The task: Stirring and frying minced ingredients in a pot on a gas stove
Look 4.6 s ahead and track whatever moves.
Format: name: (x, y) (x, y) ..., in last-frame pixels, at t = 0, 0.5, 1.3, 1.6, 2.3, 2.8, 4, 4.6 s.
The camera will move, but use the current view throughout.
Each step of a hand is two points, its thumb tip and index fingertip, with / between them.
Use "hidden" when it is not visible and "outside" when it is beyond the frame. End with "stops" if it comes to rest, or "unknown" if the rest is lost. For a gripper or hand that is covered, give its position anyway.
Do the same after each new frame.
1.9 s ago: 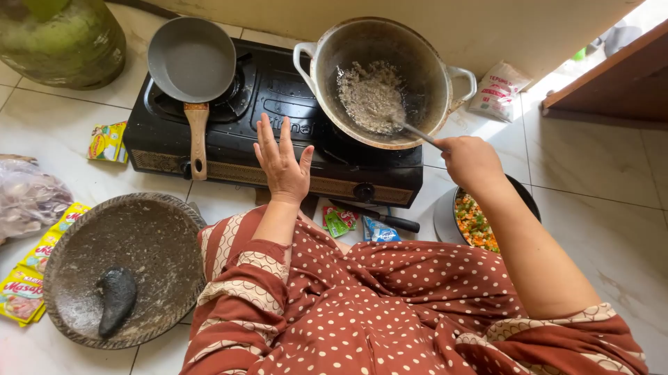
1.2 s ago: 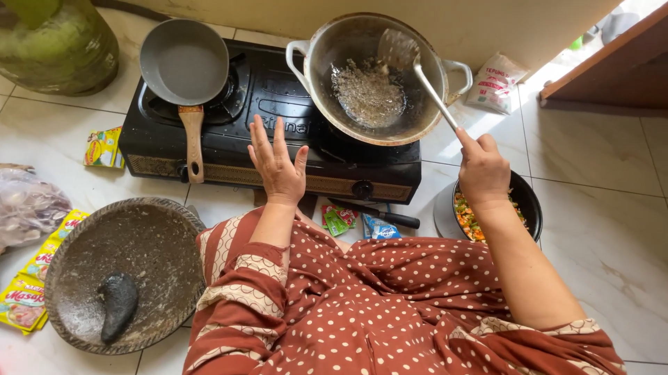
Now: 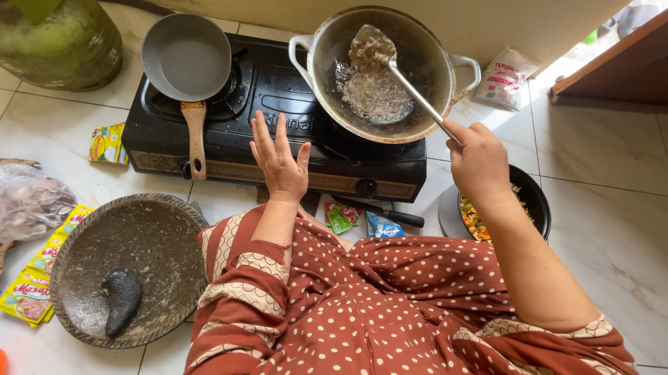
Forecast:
metal slotted spatula: (401, 78) (411, 89) (403, 123) (399, 110) (384, 123) (391, 108) (399, 97) (404, 99)
right hand: (450, 144)/(445, 123) (457, 154)/(451, 133) (457, 143)/(452, 138) (423, 137)/(419, 126) (420, 152)/(414, 146) (424, 132)/(418, 125) (433, 130)/(424, 121) (438, 135)/(430, 124)

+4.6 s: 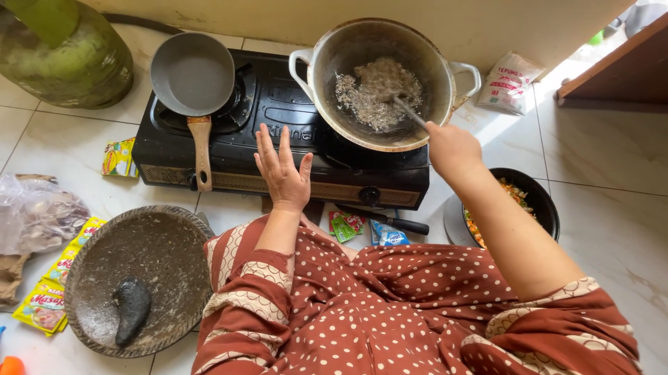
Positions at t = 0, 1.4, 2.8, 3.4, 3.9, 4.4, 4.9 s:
metal slotted spatula: (404, 106) (411, 92) (407, 79) (412, 91) (424, 107) (390, 108) (405, 87)
right hand: (438, 141)/(430, 130) (470, 148)/(448, 129) (457, 143)/(448, 121) (466, 152)/(446, 130) (452, 155)/(445, 138) (439, 154)/(432, 138) (453, 151)/(443, 130)

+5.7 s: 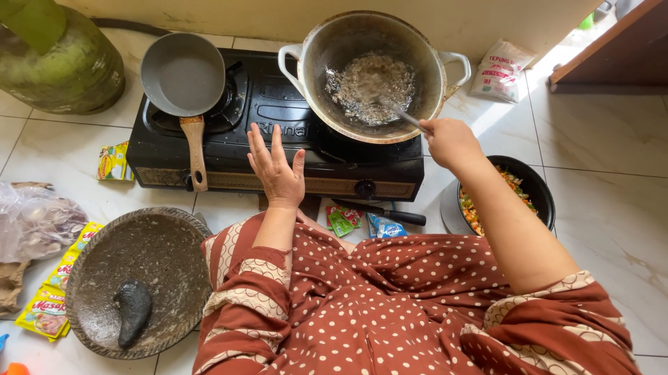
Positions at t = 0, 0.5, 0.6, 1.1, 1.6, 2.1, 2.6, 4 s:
metal slotted spatula: (399, 111) (389, 103) (385, 116) (380, 108) (397, 111) (388, 87) (397, 76) (387, 92)
right hand: (429, 136)/(422, 127) (423, 129)/(415, 119) (419, 134)/(413, 128) (413, 135)/(403, 128) (428, 139)/(420, 129) (437, 138)/(428, 121) (451, 141)/(430, 121) (440, 144)/(429, 125)

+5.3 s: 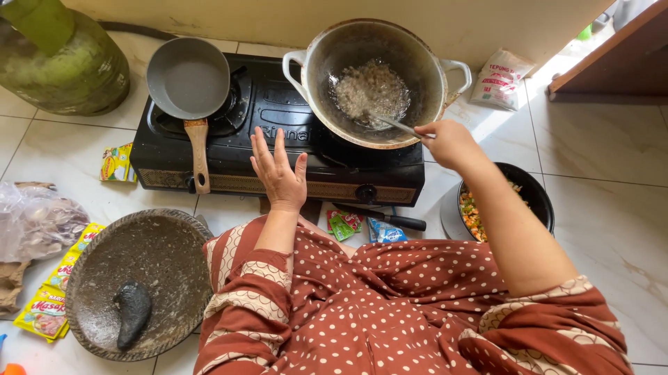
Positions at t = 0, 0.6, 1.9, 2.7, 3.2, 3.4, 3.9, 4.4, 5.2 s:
metal slotted spatula: (394, 123) (391, 125) (419, 85) (396, 91) (430, 108) (400, 132) (384, 107) (419, 79) (383, 108)
right hand: (425, 140)/(417, 132) (434, 145)/(428, 137) (457, 144)/(444, 124) (445, 145)/(434, 127) (462, 152)/(454, 137) (441, 160)/(434, 150) (429, 149)/(423, 135) (452, 134)/(443, 118) (436, 143)/(427, 137)

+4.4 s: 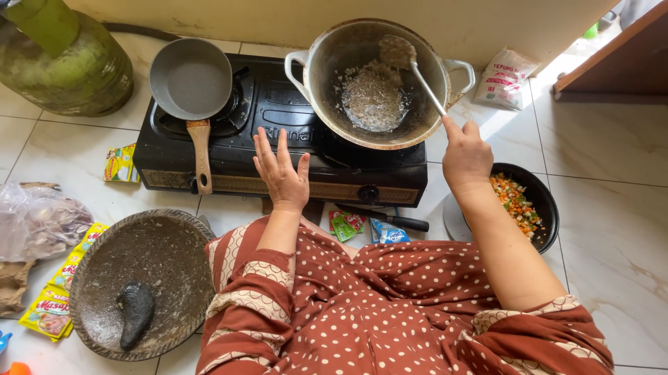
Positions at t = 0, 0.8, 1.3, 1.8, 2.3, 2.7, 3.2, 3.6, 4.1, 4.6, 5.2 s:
metal slotted spatula: (421, 78) (384, 107) (396, 98) (382, 125) (376, 113) (390, 115) (412, 124) (390, 113) (402, 108) (408, 116) (417, 114)
right hand: (454, 133)/(445, 117) (438, 143)/(428, 137) (446, 144)/(440, 134) (410, 146)/(405, 139) (400, 137)/(396, 132) (408, 130)/(414, 137) (453, 144)/(443, 130) (400, 151)/(399, 141) (409, 138)/(408, 137) (421, 140)/(414, 136) (423, 140)/(417, 134)

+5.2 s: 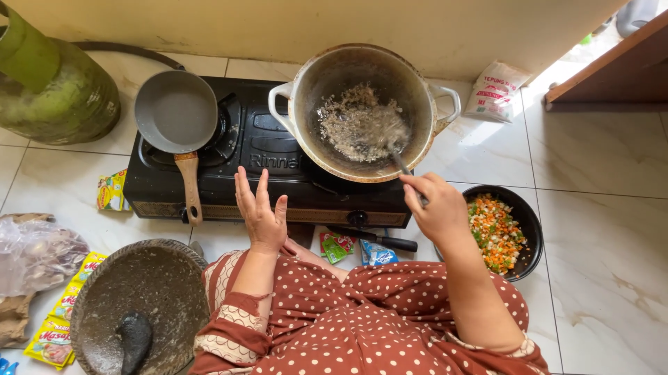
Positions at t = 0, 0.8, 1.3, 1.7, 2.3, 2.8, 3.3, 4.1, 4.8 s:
metal slotted spatula: (400, 161) (377, 141) (377, 140) (386, 166) (391, 163) (386, 166) (379, 165) (389, 150) (397, 133)
right hand: (406, 188)/(401, 181) (382, 175)/(376, 165) (383, 178)/(377, 170) (406, 191)/(397, 186) (407, 188)/(398, 183) (408, 194)/(399, 188) (402, 194)/(392, 190) (394, 185)/(389, 180) (416, 205)/(407, 196)

